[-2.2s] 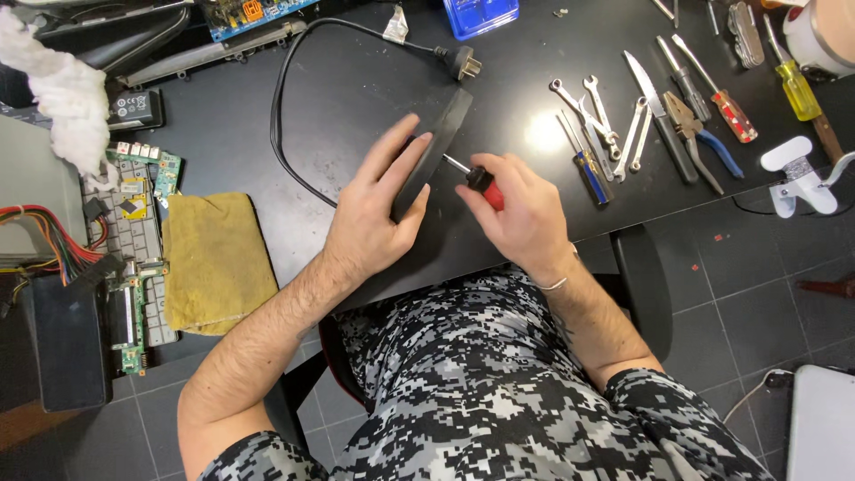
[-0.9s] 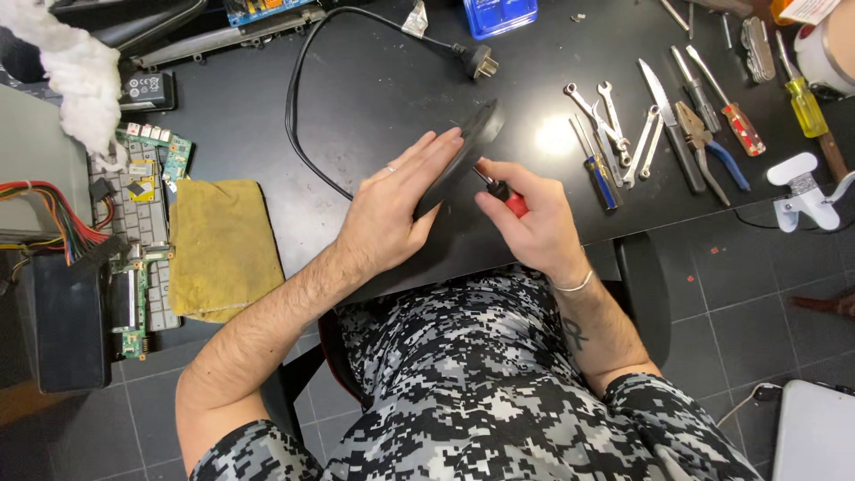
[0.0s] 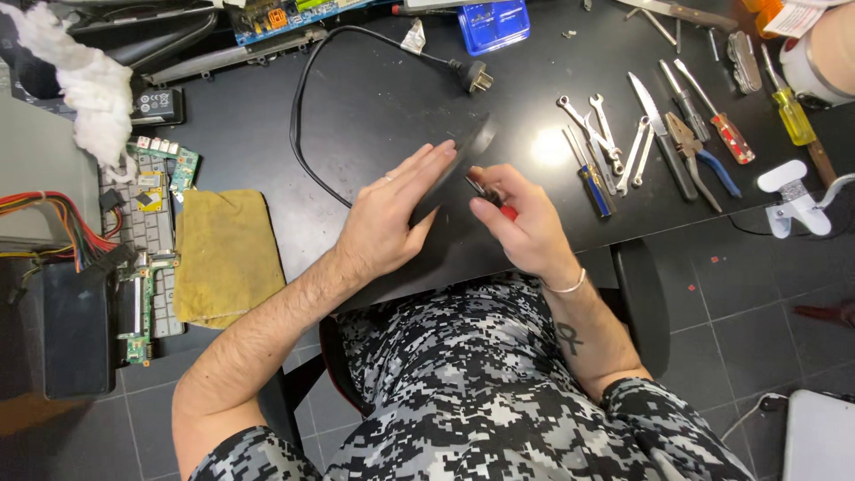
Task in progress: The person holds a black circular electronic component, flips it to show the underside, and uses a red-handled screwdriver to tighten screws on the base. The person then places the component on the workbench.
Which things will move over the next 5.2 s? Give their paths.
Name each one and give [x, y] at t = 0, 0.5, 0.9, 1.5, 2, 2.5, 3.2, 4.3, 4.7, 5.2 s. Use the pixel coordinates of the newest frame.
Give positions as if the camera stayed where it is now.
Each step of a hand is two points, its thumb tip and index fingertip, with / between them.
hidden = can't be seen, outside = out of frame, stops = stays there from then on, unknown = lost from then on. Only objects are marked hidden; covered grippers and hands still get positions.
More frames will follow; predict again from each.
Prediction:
black round kettle base with power cord: [453, 166] [448, 164] [425, 139] [492, 205] [505, 198] [519, 203] [580, 147] [545, 146] [545, 143] [538, 138]
stubby red and black screwdriver: [493, 199] [490, 203] [532, 197] [547, 240] [571, 236] [586, 234] [610, 220] [570, 227] stops
left hand: [443, 200]/[459, 155] [436, 188]/[441, 143] [399, 147]/[401, 128] [466, 250]/[498, 212] [452, 163]/[473, 123] [447, 96]/[460, 76] [578, 227]/[580, 229] [566, 186]/[597, 166] [557, 193]/[583, 161] [554, 187]/[586, 153]
right hand: [475, 200]/[471, 182] [472, 213]/[467, 178] [502, 202]/[516, 199] [543, 200]/[525, 175] [554, 196]/[555, 184] [569, 195]/[563, 194] [619, 172]/[605, 164] [585, 186]/[569, 171] [576, 189]/[566, 175] [577, 183]/[567, 163]

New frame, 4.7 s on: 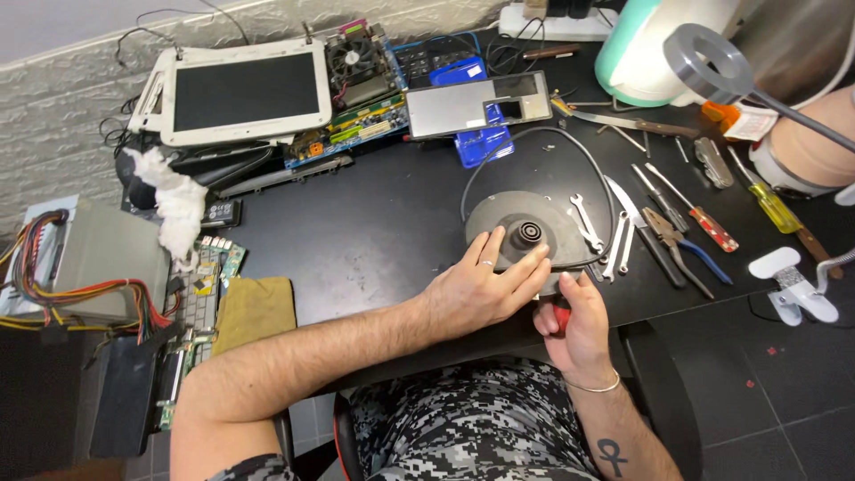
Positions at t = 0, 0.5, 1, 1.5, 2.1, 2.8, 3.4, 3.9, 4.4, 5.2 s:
black round kettle base with power cord: [526, 240] [519, 237] [493, 144] [467, 60] [468, 78] [464, 72] [462, 69] [464, 71] stops
stubby red and black screwdriver: [560, 314] [556, 313] [546, 302] [525, 296] [528, 283] [524, 281] [521, 282] [521, 281] [522, 282] [557, 269]
left hand: [528, 285]/[548, 258] [528, 279]/[552, 251] [505, 185]/[527, 163] [462, 90]/[500, 59] [497, 120]/[497, 75] [500, 109]/[490, 74] [504, 84]/[470, 95] [460, 98]/[474, 99] [501, 95]/[489, 94] [560, 277]/[565, 261]
right hand: [566, 279]/[557, 266] [562, 274]/[553, 257] [528, 294]/[536, 283] [515, 301]/[506, 262] [527, 293]/[515, 272] [519, 292]/[515, 267] [516, 292]/[514, 269] [515, 291]/[514, 270] [514, 292]/[515, 268] [545, 277]/[557, 263]

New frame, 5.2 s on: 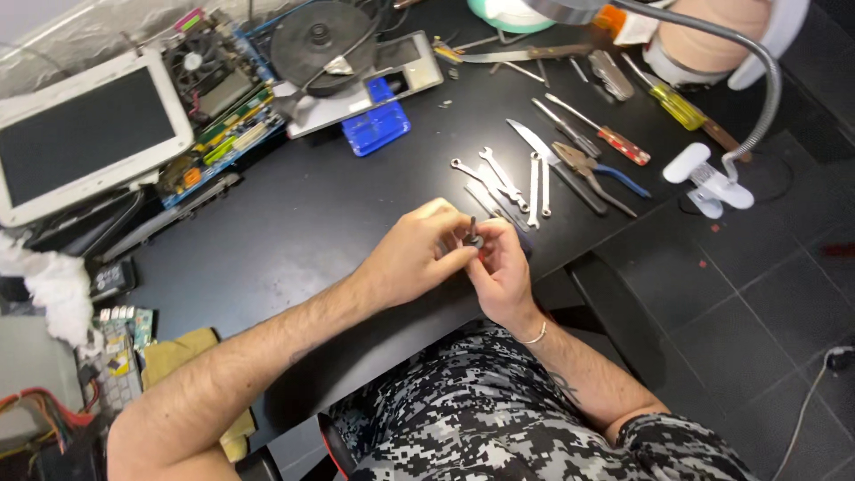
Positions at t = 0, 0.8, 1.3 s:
stubby red and black screwdriver: [473, 240] [460, 129] [493, 100]
left hand: [474, 252]/[476, 232] [466, 145]/[469, 112] [497, 108]/[500, 90]
right hand: [466, 250]/[474, 232] [452, 275]/[464, 248] [455, 290]/[460, 276]

